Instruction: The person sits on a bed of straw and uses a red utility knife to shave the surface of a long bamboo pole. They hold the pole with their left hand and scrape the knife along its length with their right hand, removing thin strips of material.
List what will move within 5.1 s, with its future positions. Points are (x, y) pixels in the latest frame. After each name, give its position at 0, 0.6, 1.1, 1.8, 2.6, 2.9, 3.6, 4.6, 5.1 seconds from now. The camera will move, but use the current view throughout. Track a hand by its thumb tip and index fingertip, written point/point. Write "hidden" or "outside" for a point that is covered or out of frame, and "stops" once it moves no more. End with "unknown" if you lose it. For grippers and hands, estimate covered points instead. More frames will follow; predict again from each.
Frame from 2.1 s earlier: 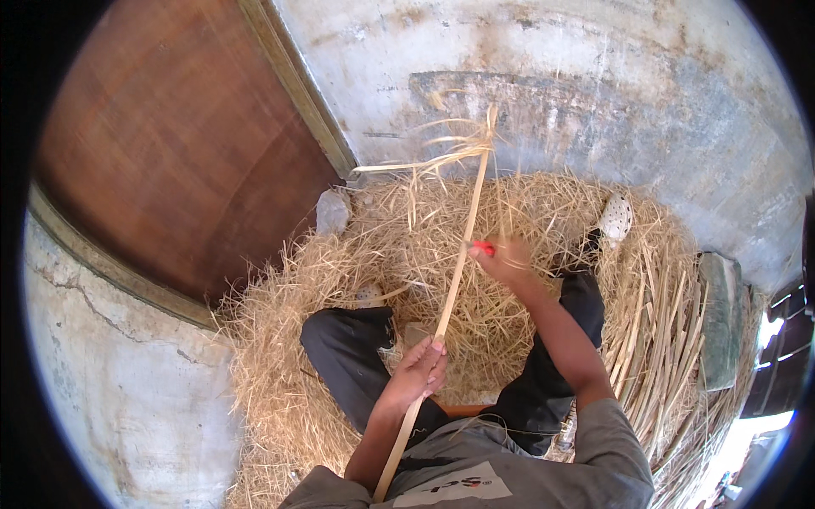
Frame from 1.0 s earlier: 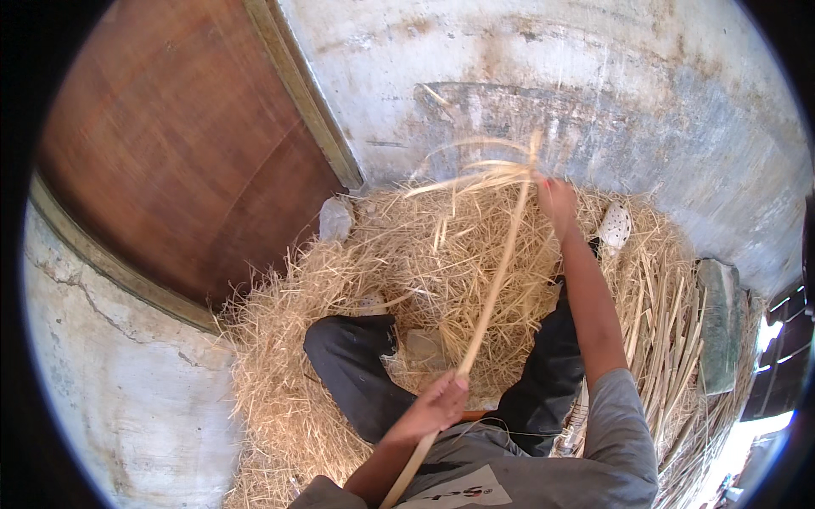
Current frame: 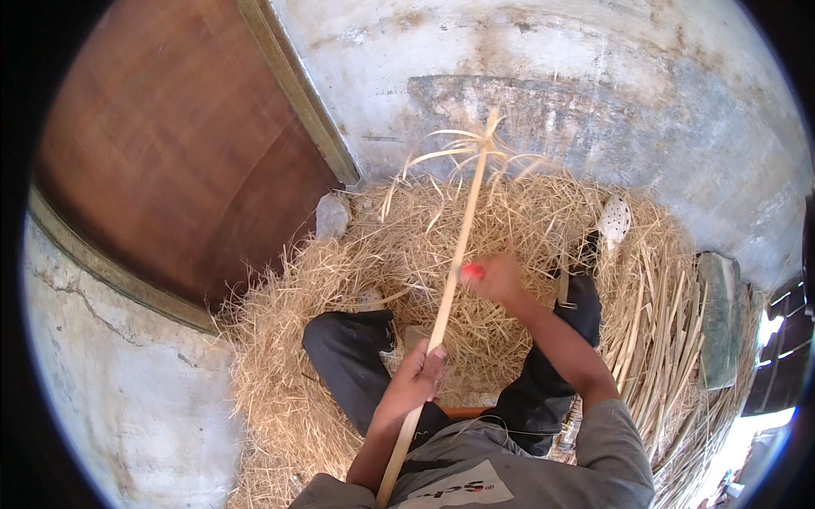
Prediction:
long bamboo strip: (447, 303) (465, 311) (471, 312) (433, 308) (434, 318) (448, 323) (436, 307) (453, 321) (431, 311)
red utility knife: (471, 272) (518, 206) (493, 241) (451, 297) (461, 277) (491, 226) (461, 293) (495, 225) (482, 254)
left hand: (439, 348)/(442, 357) (454, 376)/(456, 382) (455, 373)/(459, 375) (431, 356)/(428, 327) (430, 363)/(422, 324) (434, 383)/(430, 349) (433, 350)/(430, 324) (440, 381)/(436, 353) (423, 358)/(424, 332)
right hand: (452, 282)/(478, 278) (506, 200)/(522, 206) (529, 200)/(522, 203) (439, 300)/(461, 290) (449, 284)/(475, 272) (479, 227)/(499, 232) (451, 301)/(476, 288) (482, 223)/(501, 230) (466, 256)/(482, 259)

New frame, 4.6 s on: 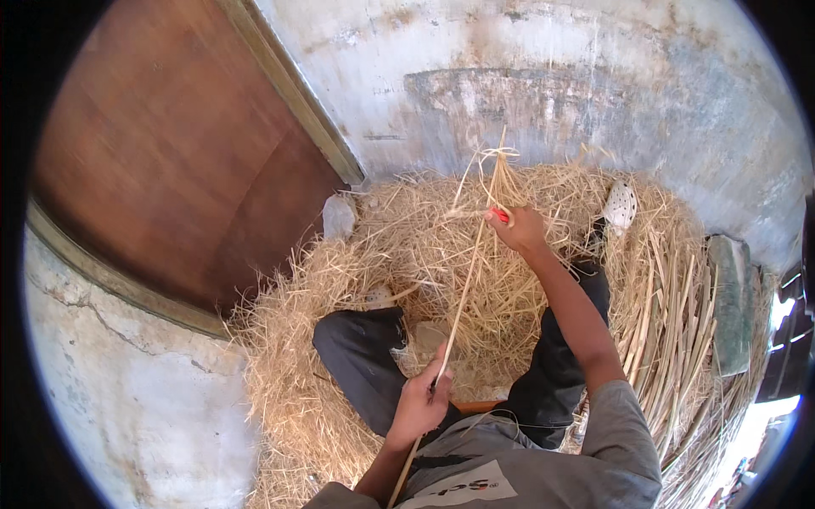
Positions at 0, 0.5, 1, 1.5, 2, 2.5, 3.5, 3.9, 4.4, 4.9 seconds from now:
long bamboo strip: (458, 313) (437, 304) (438, 303) (432, 312) (443, 317) (468, 313) (438, 304) (456, 306) (458, 306) (430, 296)
red utility knife: (499, 215) (486, 244) (456, 287) (456, 276) (481, 235) (476, 243) (465, 261) (489, 217) (524, 190) (453, 271)
left hand: (447, 374)/(443, 346) (430, 351)/(430, 325) (440, 351)/(433, 322) (429, 365)/(421, 328) (434, 382)/(428, 344) (449, 378)/(448, 350) (433, 359)/(429, 329) (444, 370)/(438, 340) (443, 371)/(441, 342) (425, 349)/(425, 321)
right hand: (485, 213)/(505, 220) (470, 248)/(488, 250) (443, 296)/(464, 285) (441, 287)/(470, 277) (465, 238)/(488, 240) (529, 172)/(543, 193) (447, 271)/(471, 265) (470, 224)/(493, 225) (507, 183)/(522, 205) (439, 286)/(466, 271)

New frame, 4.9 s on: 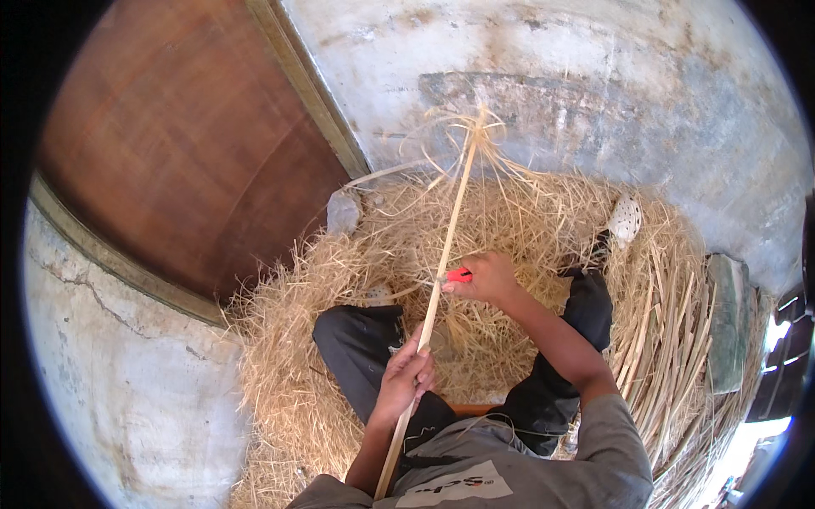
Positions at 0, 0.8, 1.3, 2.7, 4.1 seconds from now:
long bamboo strip: (434, 300) (467, 312) (441, 303) (445, 307) (428, 301)
red utility knife: (457, 276) (513, 195) (492, 241) (476, 251) (452, 279)
left hand: (426, 353)/(428, 325) (446, 383)/(448, 355) (429, 357)/(431, 331) (434, 374)/(431, 331) (418, 353)/(427, 334)
right hand: (442, 291)/(470, 277) (503, 190)/(520, 204) (476, 246)/(498, 247) (459, 263)/(481, 255) (437, 296)/(462, 283)

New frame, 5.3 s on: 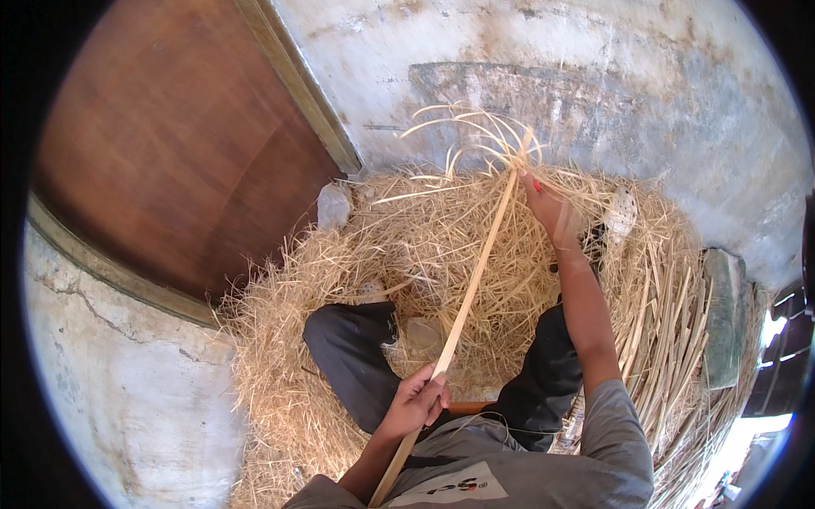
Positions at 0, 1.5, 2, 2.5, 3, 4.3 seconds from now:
long bamboo strip: (466, 308) (428, 299) (445, 303) (473, 314) (434, 298) (481, 322)
red utility knife: (536, 186) (450, 286) (484, 226) (533, 183) (459, 273) hidden
left hand: (441, 377)/(452, 360) (413, 354)/(429, 345) (426, 370)/(440, 360) (444, 389)/(457, 376) (422, 345)/(435, 336) (447, 401)/(450, 386)
right hand: (517, 177)/(529, 185) (438, 292)/(461, 280) (468, 233)/(490, 229) (522, 176)/(523, 174) (443, 286)/(470, 275) (529, 188)/(529, 200)

